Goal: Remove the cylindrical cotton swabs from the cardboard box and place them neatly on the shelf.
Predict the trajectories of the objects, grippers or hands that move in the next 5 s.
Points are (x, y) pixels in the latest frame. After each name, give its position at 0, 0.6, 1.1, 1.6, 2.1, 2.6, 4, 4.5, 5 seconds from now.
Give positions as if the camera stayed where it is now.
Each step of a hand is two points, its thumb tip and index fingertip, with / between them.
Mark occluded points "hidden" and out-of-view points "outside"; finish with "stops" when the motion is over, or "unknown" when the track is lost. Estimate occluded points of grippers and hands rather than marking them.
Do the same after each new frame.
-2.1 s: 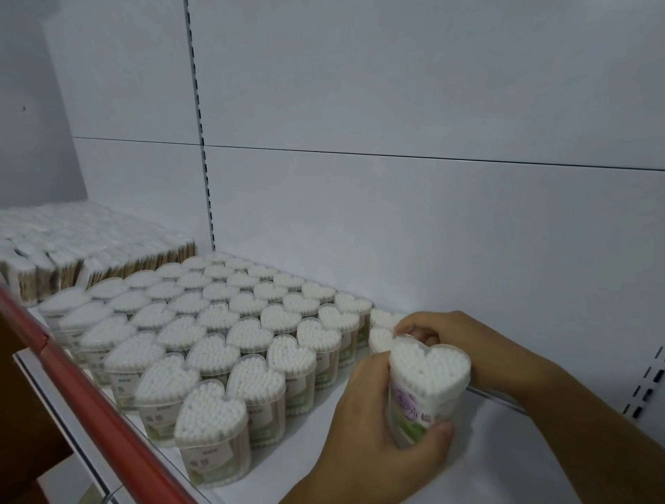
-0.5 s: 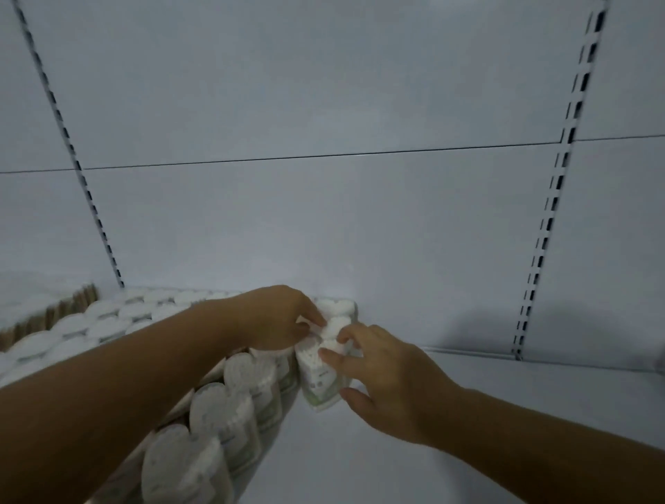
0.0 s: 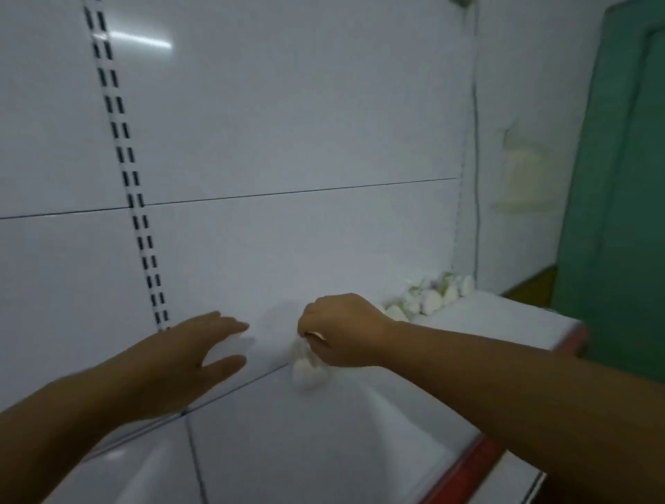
heart-shaped cotton swab tub: (461, 284) (461, 284) (477, 258) (421, 271) (446, 250) (434, 268) hidden hidden hidden
heart-shaped cotton swab tub: (447, 289) (447, 289) (447, 289) (442, 287) (455, 255) (452, 267) hidden hidden hidden
heart-shaped cotton swab tub: (428, 298) (428, 298) (428, 298) (428, 298) (428, 298) (424, 296) outside outside outside
left hand: (248, 353)/(258, 313) (445, 329)/(440, 303) (467, 290)/(455, 262) (421, 271)/(421, 276) (455, 250)/(441, 253) (447, 265)/(425, 268) unknown
right hand: (314, 332)/(310, 334) (470, 291)/(475, 277) (480, 268)/(470, 250) (436, 286)/(434, 290) (440, 264)/(434, 250) (417, 301)/(417, 296) outside unknown

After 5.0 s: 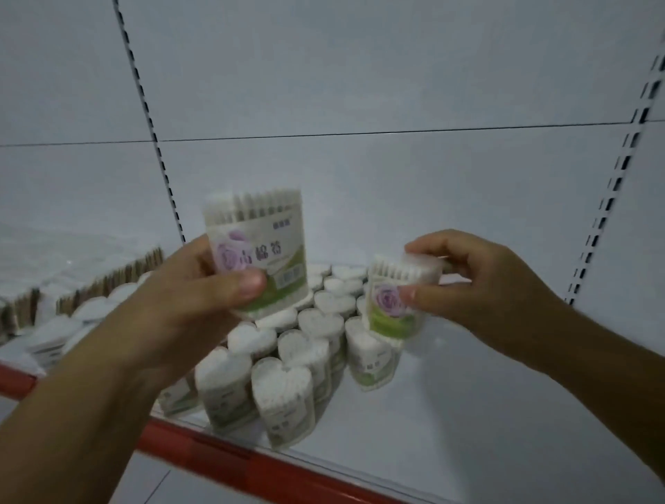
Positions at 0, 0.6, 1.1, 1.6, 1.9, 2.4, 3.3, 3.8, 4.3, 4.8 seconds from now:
heart-shaped cotton swab tub: (258, 253) (338, 313) (340, 413) (343, 420) stops
heart-shaped cotton swab tub: (400, 297) (316, 403) (351, 358) (359, 367) stops
heart-shaped cotton swab tub: outside outside outside outside outside outside outside outside outside (652, 302)
left hand: (256, 291)/(281, 240) (338, 384)/(338, 293) (321, 340)/(359, 358) (332, 354)/(364, 335) (374, 333)/(400, 316) outside outside outside outside outside
right hand: (401, 295)/(406, 255) (337, 332)/(353, 272) (311, 450)/(333, 382) (306, 447)/(337, 376) (402, 382)/(415, 343) outside outside outside outside outside

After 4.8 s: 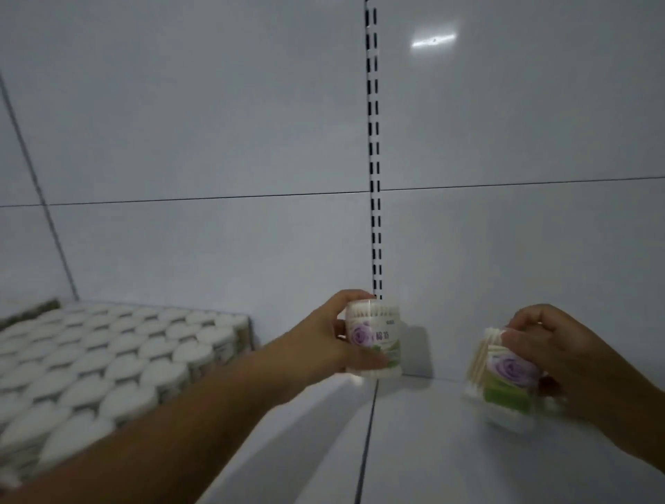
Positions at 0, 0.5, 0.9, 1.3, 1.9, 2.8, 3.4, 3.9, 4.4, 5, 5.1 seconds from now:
heart-shaped cotton swab tub: (373, 338) (278, 341) (273, 341) (276, 334) (268, 328) stops
heart-shaped cotton swab tub: (506, 374) (285, 390) (262, 383) (250, 371) (257, 355) (251, 350) stops
heart-shaped cotton swab tub: (508, 393) (508, 393) (508, 393) (508, 393) (508, 393) (508, 393) (465, 393) (177, 402) (206, 404) (218, 393) (253, 395)
heart-shaped cotton swab tub: (582, 393) (582, 393) (582, 393) (582, 393) (582, 393) (575, 391) (532, 392) (280, 407) (219, 357) (174, 391) (174, 391)
left hand: (381, 366)/(381, 307) (270, 352)/(286, 319) (271, 340)/(285, 325) (260, 327)/(274, 324) (242, 359)/(275, 327) (500, 398)/(482, 364) (503, 439)/(447, 360) (201, 403)/(162, 364) (217, 433)/(182, 371) (192, 432)/(166, 332) (167, 355)/(180, 296)
right hand: (499, 336)/(507, 340) (266, 386)/(288, 369) (253, 390)/(260, 366) (245, 374)/(251, 348) (242, 367)/(244, 338) (586, 416)/(611, 361) (524, 362)/(535, 360) (246, 419)/(268, 377) (225, 379)/(236, 361) (199, 403)/(206, 365) (246, 397)/(237, 362)

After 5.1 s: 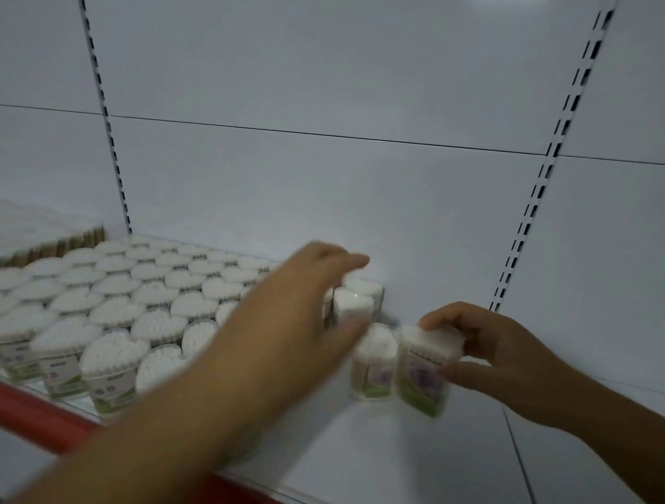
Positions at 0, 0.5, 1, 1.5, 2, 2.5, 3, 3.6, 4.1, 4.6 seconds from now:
heart-shaped cotton swab tub: (353, 307) (352, 320) (353, 305) stops
heart-shaped cotton swab tub: (427, 369) (406, 415) (358, 387) (337, 377) (332, 356) stops
heart-shaped cotton swab tub: (374, 362) (374, 362) (331, 343) (345, 328) (346, 322) stops
left hand: (382, 318)/(379, 249) (355, 314)/(365, 295) (351, 333)/(371, 303) (323, 300)/(360, 312) (334, 311)/(348, 297) (343, 302)/(355, 286) (343, 316)/(361, 300) (343, 312)/(369, 296) (289, 325)/(312, 293) (301, 329)/(315, 297)
right hand: (435, 373)/(420, 333) (398, 397)/(365, 355) (348, 398)/(351, 346) (341, 383)/(337, 356) (365, 345)/(375, 301) (371, 317)/(371, 290) (378, 301)/(367, 290) (310, 374)/(330, 315) (310, 341)/(337, 298) (306, 344)/(340, 308)

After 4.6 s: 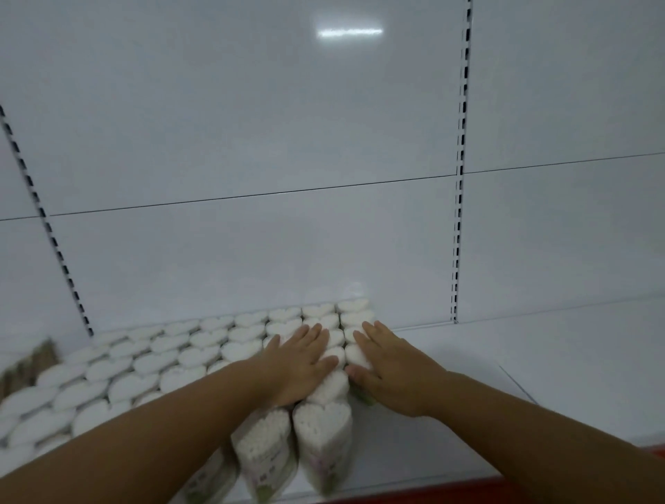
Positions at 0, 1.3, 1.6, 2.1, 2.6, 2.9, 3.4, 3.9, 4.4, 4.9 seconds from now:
left hand: (332, 356)/(326, 327) (119, 458)/(154, 390) (15, 486)/(62, 406) (84, 496)/(118, 410) outside outside/(20, 410) outside outside outside outside
right hand: (347, 365)/(355, 327) (187, 415)/(219, 350) (77, 500)/(145, 393) (107, 485)/(158, 397) (4, 502)/(74, 395) (34, 484)/(96, 399) outside outside outside outside

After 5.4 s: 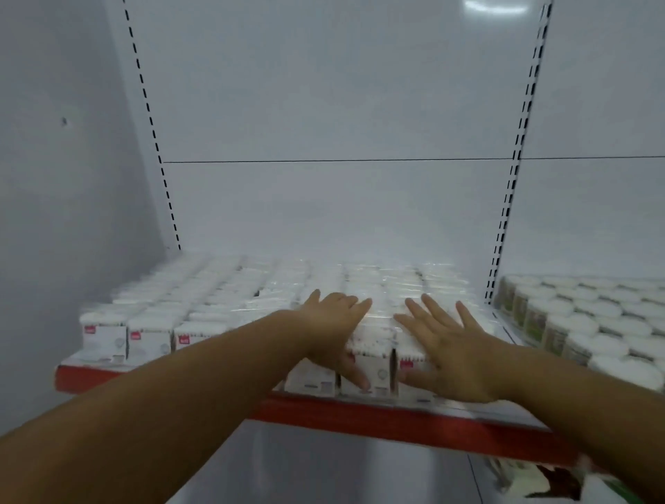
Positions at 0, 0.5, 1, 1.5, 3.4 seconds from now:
left hand: (369, 382)/(373, 292) (267, 366)/(284, 298) (189, 350)/(223, 270) (163, 344)/(182, 288) (159, 254)/(174, 270)
right hand: (392, 371)/(391, 306) (290, 373)/(301, 310) (202, 349)/(249, 273) (195, 355)/(214, 296) (111, 330)/(156, 291)

